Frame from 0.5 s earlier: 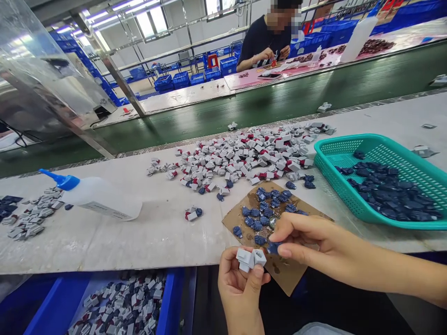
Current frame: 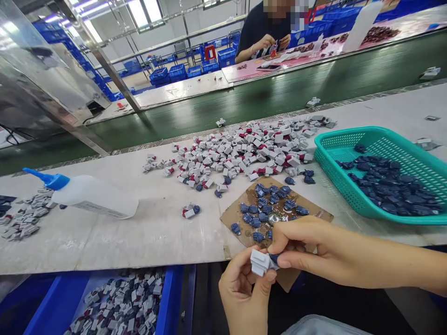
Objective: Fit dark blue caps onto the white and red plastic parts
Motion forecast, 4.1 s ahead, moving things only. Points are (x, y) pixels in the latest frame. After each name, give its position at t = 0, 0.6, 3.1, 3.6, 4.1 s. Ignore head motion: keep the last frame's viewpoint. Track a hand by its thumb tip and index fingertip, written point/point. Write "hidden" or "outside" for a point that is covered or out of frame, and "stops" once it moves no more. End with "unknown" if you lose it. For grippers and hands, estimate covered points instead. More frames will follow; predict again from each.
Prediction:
white and red plastic part: (221, 122) (221, 122) (165, 119) (166, 99) (284, 185)
dark blue cap: hidden hidden hidden (366, 151) (291, 212)
left hand: (277, 264)/(256, 249) (244, 248)/(262, 248) (167, 128)/(161, 121) (171, 112)/(168, 118) (251, 208)/(238, 195)
right hand: (272, 260)/(280, 267) (262, 256)/(269, 254) unknown

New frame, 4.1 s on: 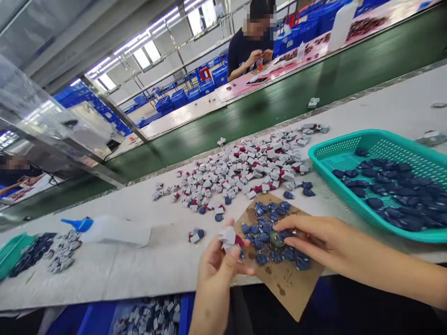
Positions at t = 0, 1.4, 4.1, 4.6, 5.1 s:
white and red plastic part: (230, 239) (228, 278) hidden hidden hidden
white and red plastic part: (221, 141) (221, 141) (158, 155) (195, 193) (245, 253)
left hand: (238, 238)/(231, 222) (232, 273)/(245, 267) (163, 148)/(163, 152) (193, 195)/(190, 189) (252, 261)/(239, 255)
right hand: (283, 236)/(274, 232) (275, 238)/(280, 245) unknown

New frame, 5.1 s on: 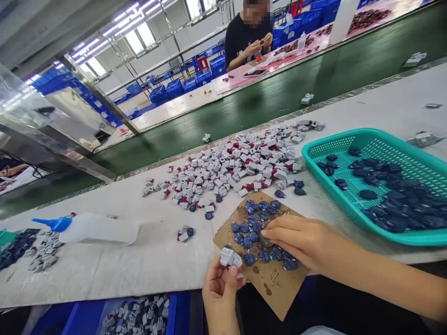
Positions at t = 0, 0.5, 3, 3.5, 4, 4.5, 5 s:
white and red plastic part: (206, 138) (206, 138) (162, 154) (185, 197) (227, 263) (231, 279) (235, 277)
dark blue cap: hidden hidden hidden hidden (330, 215) (272, 237) (266, 236)
left hand: (238, 265)/(226, 256) (236, 265)/(228, 258) (164, 150)/(162, 151) (181, 191)/(185, 185) (245, 270)/(226, 252) (236, 293)/(226, 272) (233, 287)/(229, 269)
right hand: (277, 237)/(268, 243) (267, 237)/(265, 245) unknown

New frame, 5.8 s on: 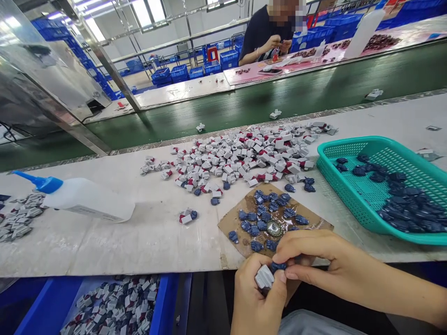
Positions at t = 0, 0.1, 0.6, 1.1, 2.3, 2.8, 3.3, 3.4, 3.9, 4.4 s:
white and red plastic part: (264, 276) (260, 273) (248, 263) (257, 267) hidden hidden hidden hidden hidden hidden
dark blue cap: (279, 266) (277, 266) (266, 217) (275, 257) hidden hidden hidden hidden hidden hidden
white and red plastic part: (200, 128) (200, 128) (200, 128) (200, 128) (200, 128) (151, 124) (180, 176) (217, 242) (227, 284) (257, 273)
dark blue cap: hidden hidden hidden hidden hidden hidden (347, 184) (318, 203) (295, 231) (271, 260)
left hand: (281, 266)/(282, 278) (281, 268)/(281, 274) (258, 261)/(245, 246) (276, 269)/(251, 256) unknown
right hand: (280, 270)/(273, 271) (282, 268)/(276, 272) (279, 226)/(269, 231) (281, 262)/(282, 261) unknown

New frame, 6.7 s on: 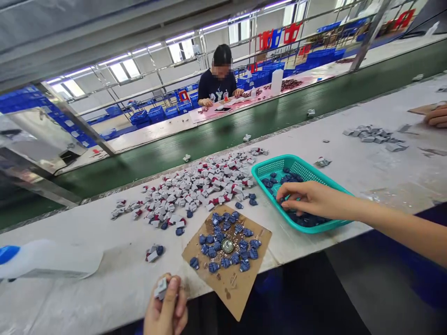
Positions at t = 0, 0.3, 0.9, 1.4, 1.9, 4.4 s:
white and red plastic part: (162, 288) (179, 298) (203, 307) (216, 288) (229, 293) hidden
dark blue cap: hidden hidden (220, 242) (217, 256) (212, 277) hidden
white and red plastic part: (186, 158) (186, 158) (186, 158) (186, 158) (186, 158) (174, 155)
left hand: (185, 281)/(181, 282) (190, 286)/(191, 293) (191, 303)/(195, 304) (201, 285)/(196, 279) (215, 291)/(202, 282) (182, 152)/(180, 150)
right hand: (282, 202)/(280, 203) (245, 228)/(245, 228) (224, 246)/(221, 244) (225, 242)/(232, 251) (215, 275)/(225, 285) (290, 189)/(282, 187)

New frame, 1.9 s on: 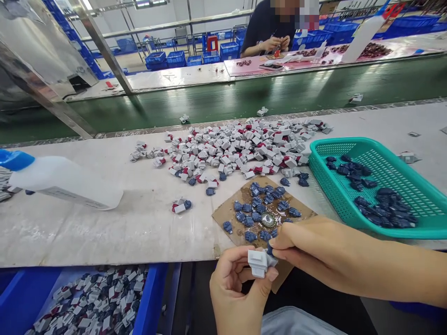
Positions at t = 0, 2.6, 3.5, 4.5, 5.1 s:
white and red plastic part: (184, 118) (229, 76) (225, 242) (269, 263) (274, 272)
dark blue cap: hidden (386, 172) hidden (294, 249) (302, 259)
left hand: (273, 265)/(255, 251) (222, 99)/(218, 97) (231, 239)/(224, 226) (318, 270)/(280, 247) (309, 272)/(296, 261)
right hand: (278, 248)/(292, 262) (389, 173)/(367, 169) (279, 215)/(264, 209) (304, 254)/(306, 264) (322, 269)/(315, 284)

